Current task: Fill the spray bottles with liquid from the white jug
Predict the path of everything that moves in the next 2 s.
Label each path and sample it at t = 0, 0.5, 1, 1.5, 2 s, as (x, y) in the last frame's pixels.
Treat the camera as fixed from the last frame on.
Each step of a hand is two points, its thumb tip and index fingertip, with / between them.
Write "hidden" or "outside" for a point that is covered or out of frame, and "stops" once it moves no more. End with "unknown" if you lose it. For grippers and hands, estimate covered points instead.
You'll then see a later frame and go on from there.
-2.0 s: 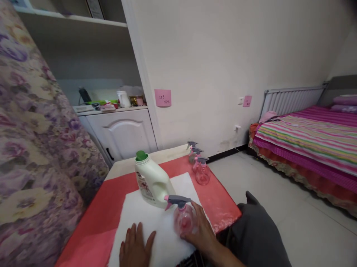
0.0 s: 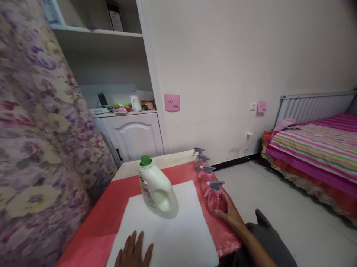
white jug with green spout: (157, 189) (157, 189) (157, 189) (151, 197) hidden
right hand: (216, 209)/(220, 189) (224, 211)/(228, 198) (180, 206)/(181, 196) (155, 197)/(160, 203) unknown

